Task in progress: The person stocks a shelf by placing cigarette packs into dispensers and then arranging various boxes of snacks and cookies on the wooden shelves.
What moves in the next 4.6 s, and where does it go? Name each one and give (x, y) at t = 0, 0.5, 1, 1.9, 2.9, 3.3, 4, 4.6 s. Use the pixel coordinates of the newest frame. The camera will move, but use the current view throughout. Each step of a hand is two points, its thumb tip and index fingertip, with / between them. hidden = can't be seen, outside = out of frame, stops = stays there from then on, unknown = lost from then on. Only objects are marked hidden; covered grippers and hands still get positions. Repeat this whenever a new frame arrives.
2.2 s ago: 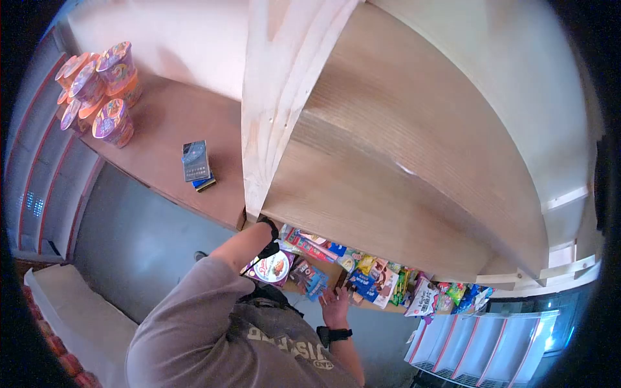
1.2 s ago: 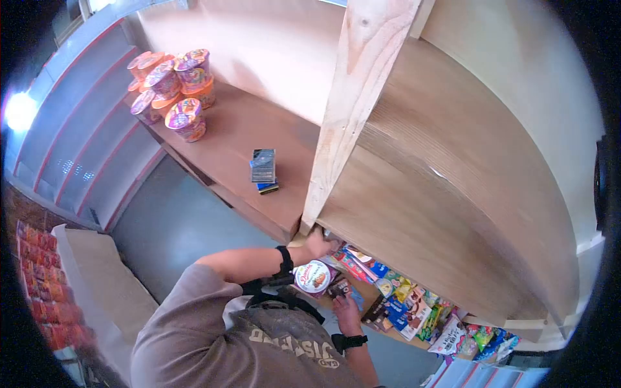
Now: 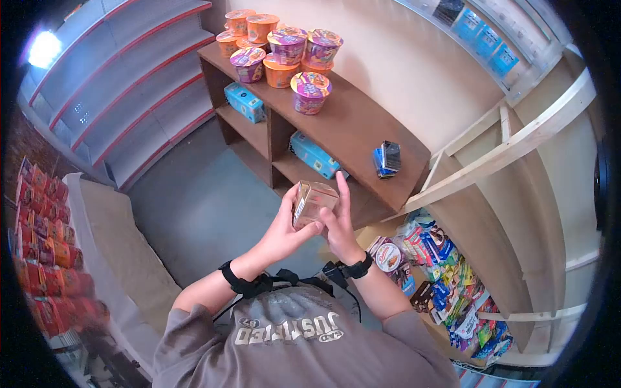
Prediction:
black cigarette pack: (391, 155) (391, 155) (390, 155) (397, 147) outside outside outside outside
pale pink cigarette pack: (318, 203) (308, 208) (353, 166) (372, 140) stops
gold cigarette pack: (300, 205) (295, 203) (340, 163) (372, 153) (367, 155) stops
left hand: (320, 224)/(301, 184) (308, 211)/(297, 182) (360, 161)/(354, 155) (381, 135)/(378, 115) outside outside outside outside
right hand: (325, 206)/(332, 178) (329, 196)/(333, 179) (384, 169)/(403, 163) (397, 154)/(402, 154) (382, 142)/(386, 138) (395, 156)/(399, 153) (397, 156)/(401, 152) (400, 159)/(404, 156)

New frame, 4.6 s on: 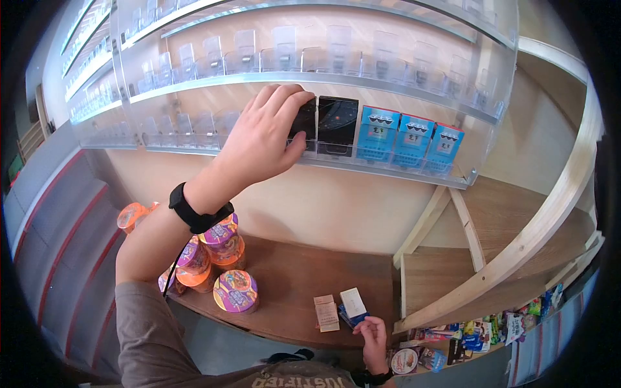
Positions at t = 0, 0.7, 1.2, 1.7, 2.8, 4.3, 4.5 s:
black cigarette pack: (306, 123) (300, 137) hidden hidden (298, 121) stops
pale pink cigarette pack: (325, 310) (325, 310) (325, 310) (325, 310) (334, 303) (261, 112) (262, 113)
left hand: (296, 130)/(312, 92) (294, 122)/(292, 108) (331, 119)/(327, 100) (325, 292)/(336, 259) (327, 318)/(336, 295) (258, 129)/(257, 89) (255, 128)/(262, 91)
right hand: (364, 326)/(366, 318) (371, 325)/(373, 318) (372, 320)/(377, 311) (362, 310)/(372, 300) (372, 314)/(382, 305) (373, 316)/(381, 306) unknown

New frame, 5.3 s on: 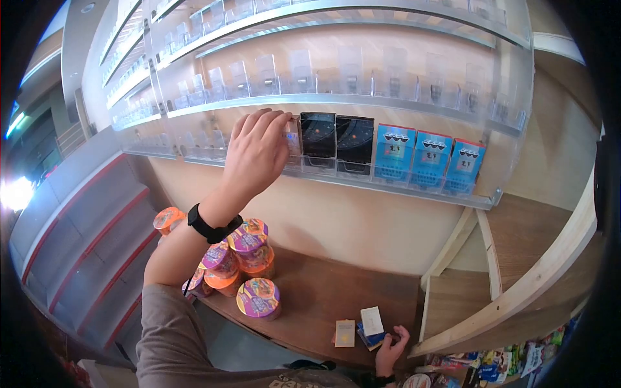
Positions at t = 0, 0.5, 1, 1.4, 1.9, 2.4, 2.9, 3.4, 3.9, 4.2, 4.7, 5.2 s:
white cigarette pack: (372, 320) (372, 320) (372, 320) (372, 320) (372, 320) (372, 320) (372, 320) (372, 320) (374, 320) (381, 312) (348, 299) (348, 299)
left hand: (281, 136)/(290, 114) (296, 139)/(294, 115) (281, 286)/(284, 274) (238, 309)/(233, 301) (226, 304)/(222, 301) (237, 310)/(234, 308) (241, 310)/(240, 309) (244, 310)/(240, 309) (246, 310)/(242, 309) (241, 315)/(237, 312) (303, 353)/(312, 342) (342, 341)/(355, 327)
right hand: (389, 336)/(399, 327) (389, 335)/(398, 326) (387, 333)/(394, 326) (394, 326)/(399, 319) (303, 160)/(302, 125) (293, 151)/(288, 117) (266, 151)/(255, 123) (272, 192)/(262, 160) (363, 330)/(386, 314) (364, 324)/(383, 310) (366, 333)/(389, 316) (367, 332)/(376, 325)

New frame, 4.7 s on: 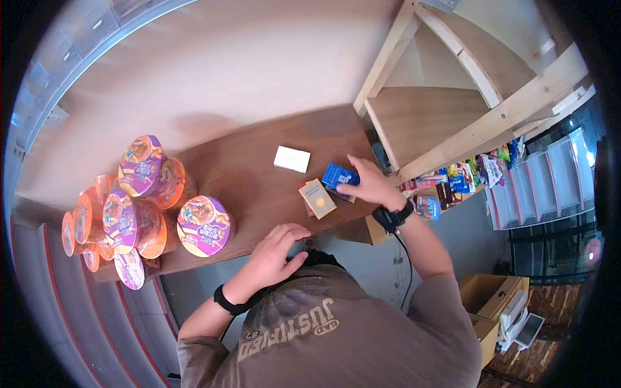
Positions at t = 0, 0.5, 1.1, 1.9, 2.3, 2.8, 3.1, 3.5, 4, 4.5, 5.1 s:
dark blue cigarette pack: (340, 178) (346, 179) (162, 122) hidden hidden hidden hidden hidden (83, 3) outside (93, 5)
left hand: (304, 254)/(306, 236) (338, 213)/(346, 188) (158, 141)/(133, 107) unknown
right hand: (341, 188)/(351, 157) (352, 187)/(356, 173) (362, 171)/(355, 158) (367, 181)/(369, 171) (364, 183)/(366, 172) stops

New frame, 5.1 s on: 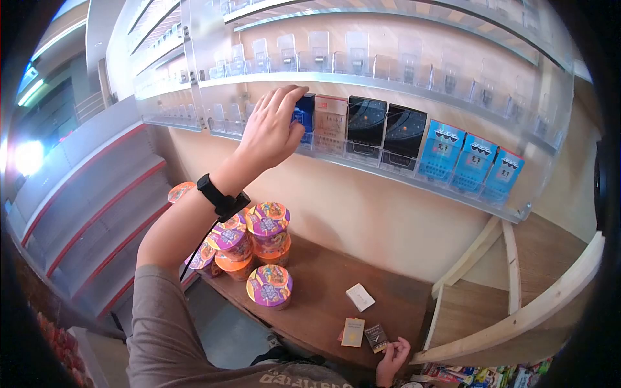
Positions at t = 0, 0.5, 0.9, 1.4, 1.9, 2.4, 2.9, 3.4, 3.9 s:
gold cigarette pack: (352, 332) (352, 332) (352, 332) (349, 328) (281, 320) (267, 323) (249, 104) (273, 106) (273, 106)
left hand: (294, 121)/(305, 91) (294, 181)/(306, 156) (267, 312)/(272, 307) (233, 316)/(236, 314) (244, 307)/(250, 288) (245, 311)/(256, 299) (234, 116)/(228, 88) (260, 110)/(258, 87) (260, 110)/(255, 89)
right hand: (391, 345)/(399, 338) (391, 345)/(399, 339) (392, 343)/(400, 339) (334, 337)/(349, 334) (289, 321)/(274, 312) (292, 324)/(285, 319) (350, 348)/(348, 341) (356, 358)/(356, 354) (351, 357)/(352, 353)

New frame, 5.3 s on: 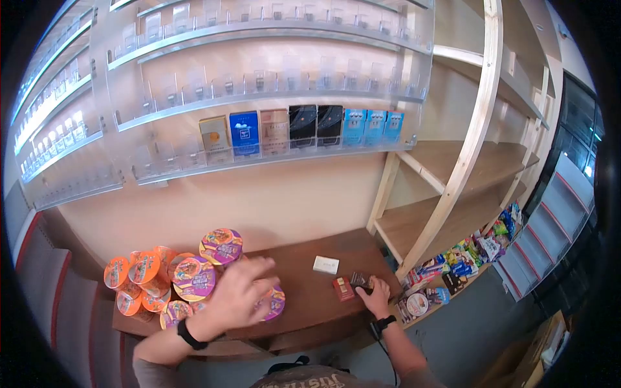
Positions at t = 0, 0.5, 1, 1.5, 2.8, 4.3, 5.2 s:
dark brown cigarette pack: (360, 281) (369, 273) (276, 318) (170, 143) (185, 133) (196, 144) (194, 142)
red cigarette pack: (343, 288) (343, 288) (343, 288) (343, 288) (343, 288) (343, 288) (318, 293)
left hand: (266, 296)/(273, 279) (265, 335)/(269, 321) (279, 313)/(280, 288) (165, 151)/(151, 132) (190, 145)/(178, 115) (189, 153)/(193, 123) (310, 291)/(306, 265)
right hand: (361, 288)/(374, 278) (367, 284)/(380, 266) (294, 325)/(274, 301) (348, 291)/(353, 274) (364, 284)/(368, 274) (361, 282)/(367, 272) (322, 296)/(327, 270)

